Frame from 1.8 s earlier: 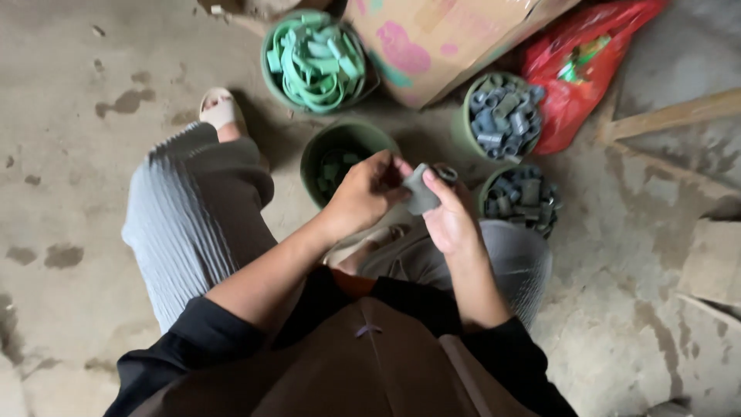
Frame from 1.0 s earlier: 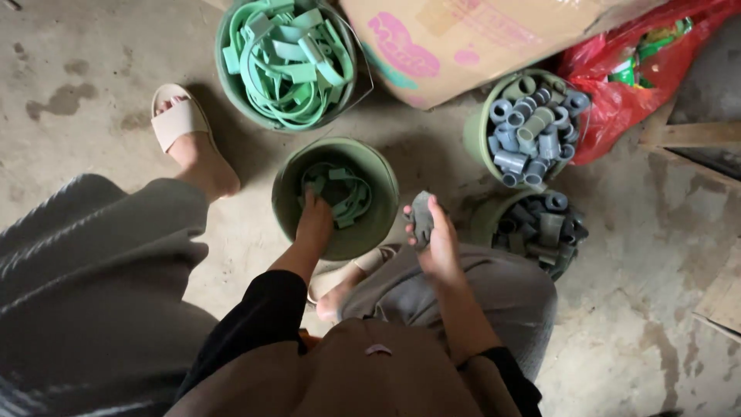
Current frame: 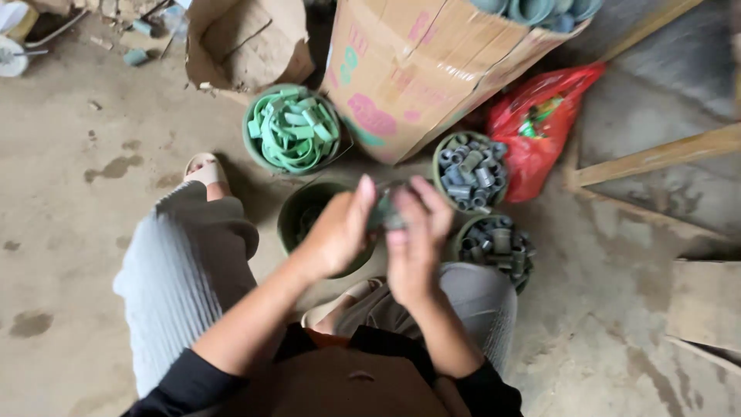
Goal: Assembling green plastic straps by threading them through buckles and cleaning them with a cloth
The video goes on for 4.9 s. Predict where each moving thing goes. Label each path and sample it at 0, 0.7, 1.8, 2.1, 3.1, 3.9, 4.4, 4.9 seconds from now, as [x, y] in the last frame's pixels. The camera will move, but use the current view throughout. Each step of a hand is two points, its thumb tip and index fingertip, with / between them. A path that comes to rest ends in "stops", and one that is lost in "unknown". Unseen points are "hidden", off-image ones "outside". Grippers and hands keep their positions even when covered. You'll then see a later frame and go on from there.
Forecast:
gray cloth: [391, 208] [357, 222] [437, 230] [415, 214] [372, 235] [392, 203] [376, 231] [378, 238]
curved green plastic strap: [382, 208] [368, 206] [378, 240] [380, 215] [356, 194] [376, 210] [358, 222] [352, 202]
left hand: [367, 182]/[383, 234] [330, 223]/[345, 254] [381, 237]/[384, 253] [377, 216]/[379, 233] [358, 195]/[361, 224] [373, 210]/[380, 216] [365, 186]/[377, 195] [335, 166]/[355, 173]
right hand: [397, 235]/[397, 194] [350, 252]/[355, 225] [433, 223]/[417, 207] [407, 209]/[409, 191] [380, 240]/[374, 215] [386, 213]/[378, 195] [365, 239]/[358, 220] [390, 245]/[394, 210]

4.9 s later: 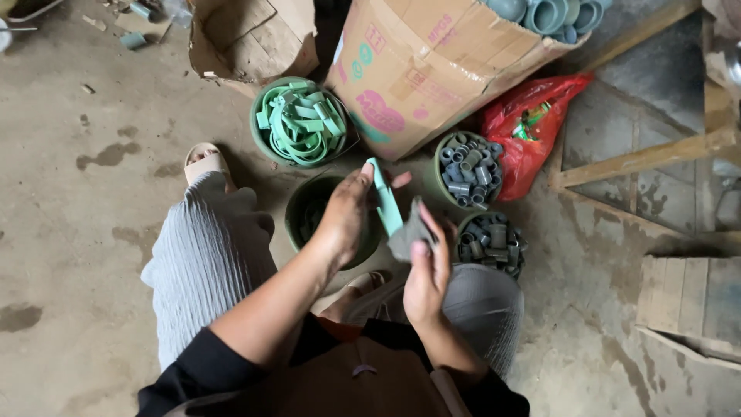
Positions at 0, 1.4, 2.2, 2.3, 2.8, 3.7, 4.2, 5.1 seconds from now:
gray cloth: [411, 234] [421, 265] [433, 243] [441, 220] [441, 241] [464, 230] [427, 220] [401, 208]
curved green plastic strap: [384, 199] [405, 229] [380, 181] [387, 194] [385, 194] [392, 202] [381, 237] [373, 238]
left hand: [370, 164]/[387, 172] [368, 160]/[367, 170] [353, 157]/[359, 183] [369, 169]/[369, 197] [373, 181]/[371, 201] [394, 180]/[393, 210] [404, 191]/[412, 200] [390, 192]/[400, 194]
right hand: [423, 240]/[426, 207] [399, 257]/[397, 251] [442, 228]/[434, 224] [415, 227]/[445, 197] [419, 228]/[428, 223] [426, 225]/[439, 200] [409, 205]/[427, 192] [405, 212]/[394, 197]

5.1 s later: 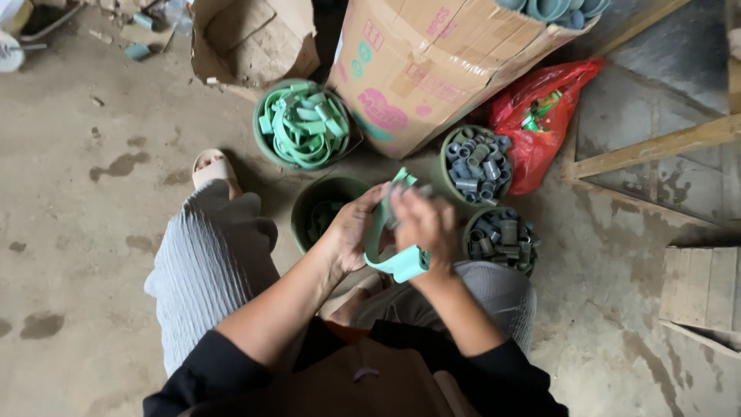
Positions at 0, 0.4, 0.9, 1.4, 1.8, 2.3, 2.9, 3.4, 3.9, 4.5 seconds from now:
gray cloth: [399, 203] [393, 209] [379, 260] [391, 266] [420, 247] [406, 249] [384, 251] [419, 234] [404, 238] [399, 236]
curved green plastic strap: [373, 234] [369, 230] [356, 221] [349, 225] [370, 240] [285, 143] [299, 108] [299, 116] stops
left hand: [389, 187]/[399, 188] [381, 185]/[387, 186] [373, 164]/[386, 160] [366, 156]/[376, 155] [359, 189]/[366, 199] [275, 153]/[278, 164] [294, 110]/[297, 99] [360, 196]/[356, 188] [339, 243]/[335, 239] [341, 228]/[337, 228]
right hand: [404, 207]/[392, 192] [394, 222]/[379, 204] [394, 275]/[370, 260] [405, 279]/[378, 259] [400, 254]/[415, 231] [392, 244]/[402, 247] [372, 248]/[379, 251] [414, 216]/[416, 223] [395, 212]/[408, 227] [385, 208]/[404, 224]

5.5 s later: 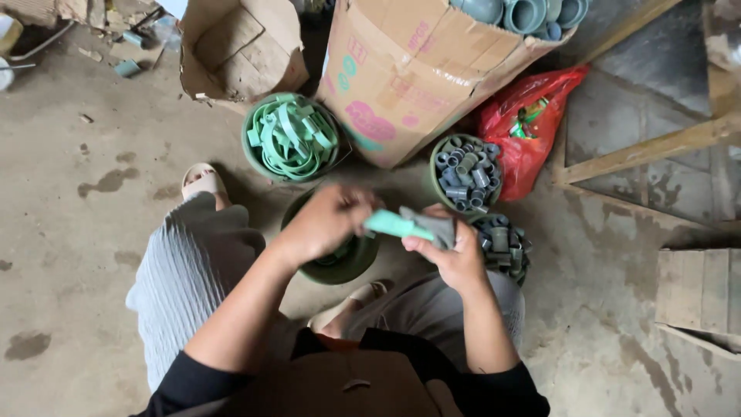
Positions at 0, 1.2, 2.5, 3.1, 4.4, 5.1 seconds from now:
gray cloth: [431, 226] [409, 214] [443, 225] [393, 200] [416, 233] [383, 217]
curved green plastic strap: [376, 222] [379, 213] [384, 234] [383, 217] [400, 236] [387, 253]
left hand: [372, 208]/[377, 221] [386, 228]/[382, 225] [396, 258]/[388, 257] [382, 202]/[400, 217] [352, 168]/[351, 212] [359, 187]/[367, 221]
right hand: [404, 244]/[419, 217] [397, 232]/[402, 206] [443, 192]/[432, 217] [397, 211]/[392, 193] [426, 218]/[414, 209] [398, 210]/[383, 199]

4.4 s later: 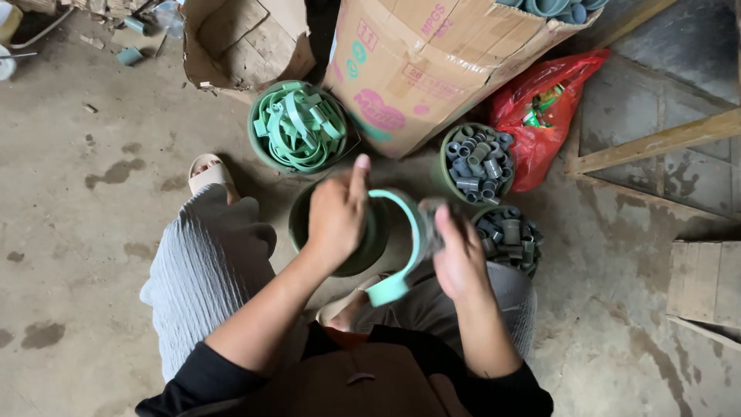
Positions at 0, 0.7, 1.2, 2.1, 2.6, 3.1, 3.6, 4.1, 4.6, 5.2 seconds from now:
gray cloth: [430, 228] [397, 214] [379, 262] [434, 254] [428, 224] [419, 231] [421, 254] [472, 208] [439, 207] [417, 210]
curved green plastic strap: [413, 232] [400, 248] [371, 204] [389, 209] [367, 188] [398, 218] [379, 225] [401, 256] [397, 227] [393, 223]
left hand: [364, 162]/[363, 206] [370, 180]/[378, 215] [342, 183]/[358, 199] [383, 167]/[367, 202] [354, 167]/[357, 183] [383, 188]/[371, 214] [376, 193]/[385, 199] [417, 204]/[429, 211] [406, 198]/[420, 194] [396, 187]/[413, 180]
right hand: [440, 212]/[428, 203] [413, 206]/[397, 194] [378, 284]/[366, 251] [401, 253]/[414, 244] [418, 235]/[416, 217] [427, 212]/[415, 206] [442, 207]/[423, 227] [452, 194]/[467, 182] [434, 207]/[447, 181] [403, 224]/[408, 195]

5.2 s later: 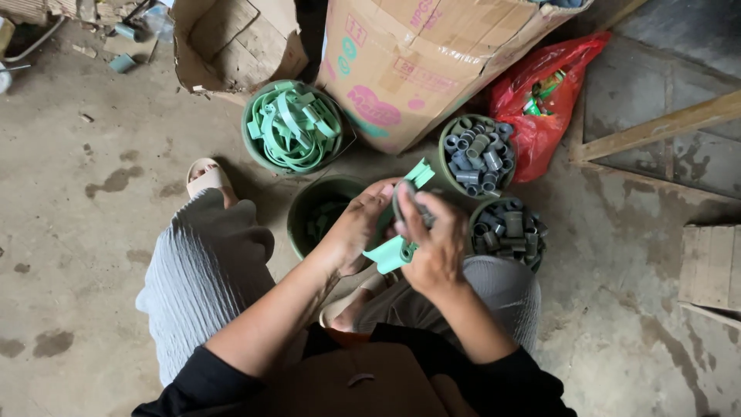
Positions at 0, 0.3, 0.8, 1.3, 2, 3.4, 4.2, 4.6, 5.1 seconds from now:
gray cloth: [411, 208] [410, 205] [389, 244] [389, 274] [431, 233] [399, 229] [412, 233] [408, 224] [476, 206]
curved green plastic strap: [388, 222] [389, 222] [372, 230] [366, 232] [327, 208] [302, 114] stops
curved green plastic strap: hidden hidden hidden hidden hidden [336, 221] [329, 255] [323, 244] [402, 189]
left hand: [390, 185]/[407, 177] [390, 185]/[406, 176] [387, 178]/[397, 175] [392, 170]/[406, 163] [321, 191]/[320, 193] [295, 113]/[298, 105] [334, 267]/[333, 264] [335, 259]/[335, 262] [389, 169]/[385, 188]
right hand: [398, 224]/[401, 193] [393, 221]/[401, 189] [389, 238]/[380, 217] [398, 269]/[366, 259] [410, 236]/[423, 224] [384, 229]/[386, 228] [396, 225]/[405, 226] [394, 216]/[402, 217] [494, 195]/[478, 188]

